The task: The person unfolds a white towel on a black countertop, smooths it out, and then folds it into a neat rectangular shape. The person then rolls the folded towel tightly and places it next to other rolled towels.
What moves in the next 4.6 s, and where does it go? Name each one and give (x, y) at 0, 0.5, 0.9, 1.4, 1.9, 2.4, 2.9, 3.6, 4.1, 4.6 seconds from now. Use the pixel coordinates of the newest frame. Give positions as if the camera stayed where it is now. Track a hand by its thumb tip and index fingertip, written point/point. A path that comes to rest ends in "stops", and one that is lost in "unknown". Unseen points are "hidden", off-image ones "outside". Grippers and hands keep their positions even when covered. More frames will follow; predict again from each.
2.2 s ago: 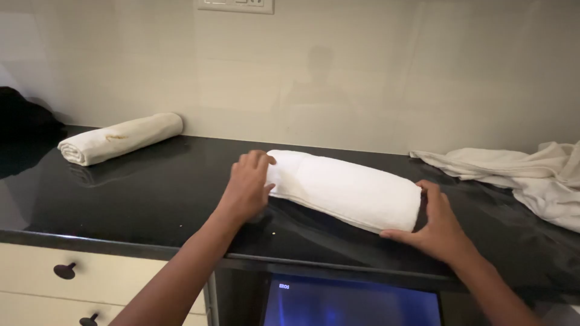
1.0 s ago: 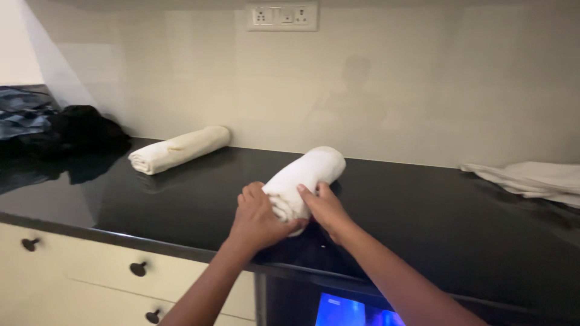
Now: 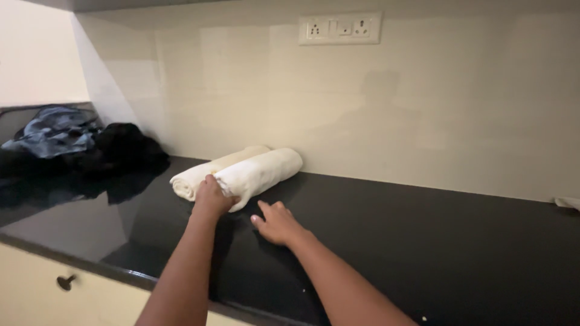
large off-white towel: (569, 203) (569, 203) (569, 203) (569, 203) (569, 203) (569, 203) (569, 203) (569, 203) outside outside
left hand: (240, 200)/(213, 179) (242, 196)/(186, 182) (240, 195)/(199, 183) (236, 195)/(198, 185) (233, 210)/(197, 196) (398, 250)/(380, 219) (514, 271)/(508, 256) (522, 265)/(514, 247) (511, 262)/(514, 239) outside
right hand: (253, 219)/(261, 201) (252, 221)/(257, 210) (251, 220)/(257, 209) (267, 219)/(276, 219) (344, 233)/(345, 230) (477, 256)/(479, 251) outside outside outside outside

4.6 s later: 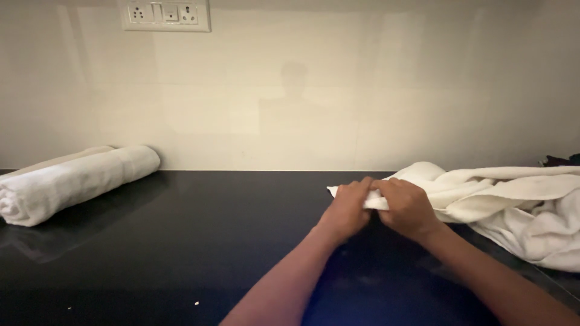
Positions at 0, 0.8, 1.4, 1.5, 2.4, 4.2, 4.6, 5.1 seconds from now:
large off-white towel: (480, 190) (429, 176) (414, 194) (410, 194) (391, 165) (312, 196) (313, 197) (324, 195)
crumpled white towel: (539, 235) (539, 235) (539, 235) (539, 235) (539, 235) hidden (500, 188) (489, 211)
left hand: (366, 207)/(372, 185) (287, 171)/(284, 164) (396, 222)/(390, 163) (386, 225)/(394, 167) (292, 157)/(287, 142) (298, 194)/(289, 185) (301, 198)/(289, 186) (317, 208)/(312, 176)
right hand: (379, 200)/(375, 186) (462, 189)/(464, 168) (417, 192)/(418, 181) (405, 204)/(405, 189) (465, 176)/(483, 146) unknown

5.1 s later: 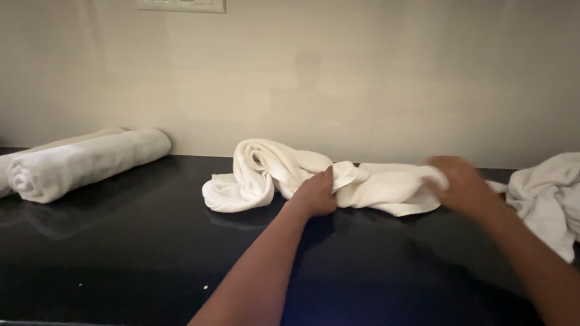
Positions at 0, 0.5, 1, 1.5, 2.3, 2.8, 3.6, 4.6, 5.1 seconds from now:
large off-white towel: (343, 184) (348, 185) (346, 186) (331, 185) (334, 183) (333, 183) (331, 182) (331, 183) (318, 180)
left hand: (331, 198)/(327, 166) (341, 204)/(351, 187) (289, 189)/(292, 184) (267, 195)/(268, 184) (266, 186)/(274, 176) (264, 186)/(272, 177) (264, 185)/(272, 176) (272, 178)/(279, 154) (280, 174)/(290, 152)
right hand: (428, 185)/(433, 166) (377, 211)/(368, 189) (351, 205)/(370, 190) (358, 195)/(365, 186) (356, 192)/(365, 188) (352, 192)/(363, 188) (349, 192)/(361, 188) (352, 193)/(361, 186) (311, 193)/(323, 172)

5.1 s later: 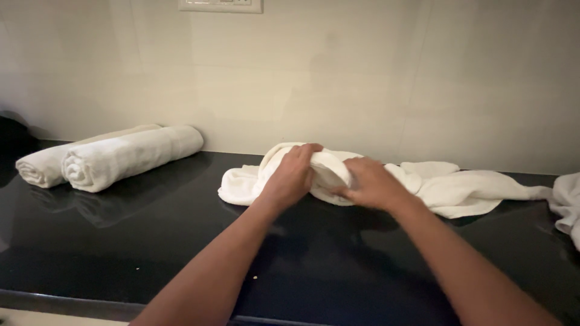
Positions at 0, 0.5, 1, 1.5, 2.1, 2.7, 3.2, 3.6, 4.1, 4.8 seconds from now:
large off-white towel: (344, 177) (357, 174) (356, 174) (345, 183) (356, 168) (365, 176) (342, 181) (347, 186) stops
left hand: (307, 169)/(318, 147) (286, 159)/(301, 138) (262, 149)/(263, 140) (330, 187)/(331, 169) (255, 163)/(254, 162) (258, 199)/(260, 192) (206, 146)/(199, 139) (247, 183)/(238, 178) (218, 160)/(219, 153) (237, 166)/(233, 165)
right hand: (337, 190)/(349, 169) (391, 156)/(388, 151) (413, 161)/(418, 157) (350, 189)/(340, 179) (413, 158)/(412, 149) (405, 165)/(406, 167) (378, 187)/(374, 184) (376, 198)/(371, 191) (378, 210)/(364, 197) (378, 208)/(363, 199)

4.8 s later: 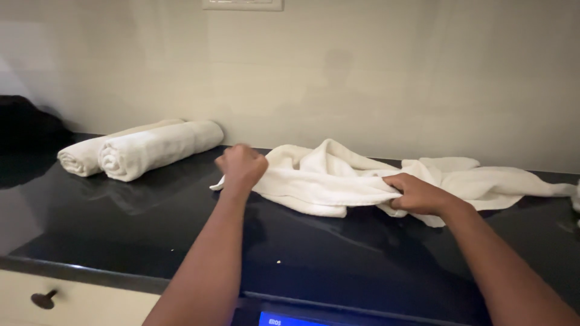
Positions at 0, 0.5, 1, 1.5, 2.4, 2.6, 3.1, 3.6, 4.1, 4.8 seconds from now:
large off-white towel: (362, 185) (363, 184) (358, 179) (366, 178) (351, 178) (351, 180) (352, 179) (358, 171) stops
left hand: (255, 162)/(251, 161) (322, 204)/(318, 186) (286, 144)/(294, 132) (301, 193)/(295, 197) (259, 181)/(236, 170) (306, 171)/(302, 157) (314, 171)/(326, 159) (283, 151)/(293, 136) (243, 144)/(252, 131) (229, 147)/(234, 132)
right hand: (393, 206)/(378, 197) (381, 179)/(377, 181) (388, 194)/(375, 183) (404, 161)/(397, 147) (399, 177)/(397, 173) (394, 163)/(396, 160) (377, 184)/(379, 178) (440, 161)/(428, 141) (489, 161)/(487, 150) (521, 166)/(520, 165)

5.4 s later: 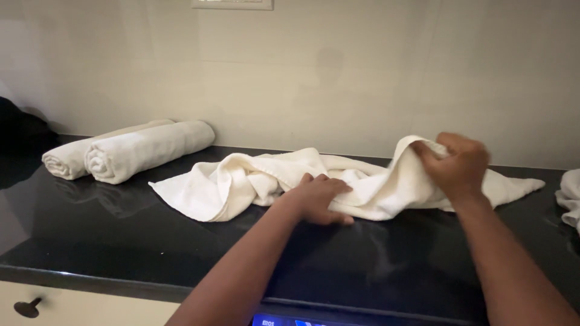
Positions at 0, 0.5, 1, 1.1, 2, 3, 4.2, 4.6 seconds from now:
large off-white towel: (358, 183) (340, 181) (343, 179) (344, 183) (346, 172) (352, 201) (358, 184) (348, 212)
left hand: (346, 216)/(348, 181) (290, 168)/(280, 150) (283, 169)/(278, 156) (279, 169)/(272, 158) (293, 180)/(308, 151) (283, 177)/(279, 141) (271, 122)/(266, 112) (266, 177)/(236, 161)
right hand: (416, 142)/(445, 155) (412, 209)/(419, 198) (435, 189)/(486, 170) (441, 171)/(497, 158) (397, 189)/(396, 172) (420, 167)/(424, 169) (480, 116)/(506, 117) (419, 184)/(435, 181)

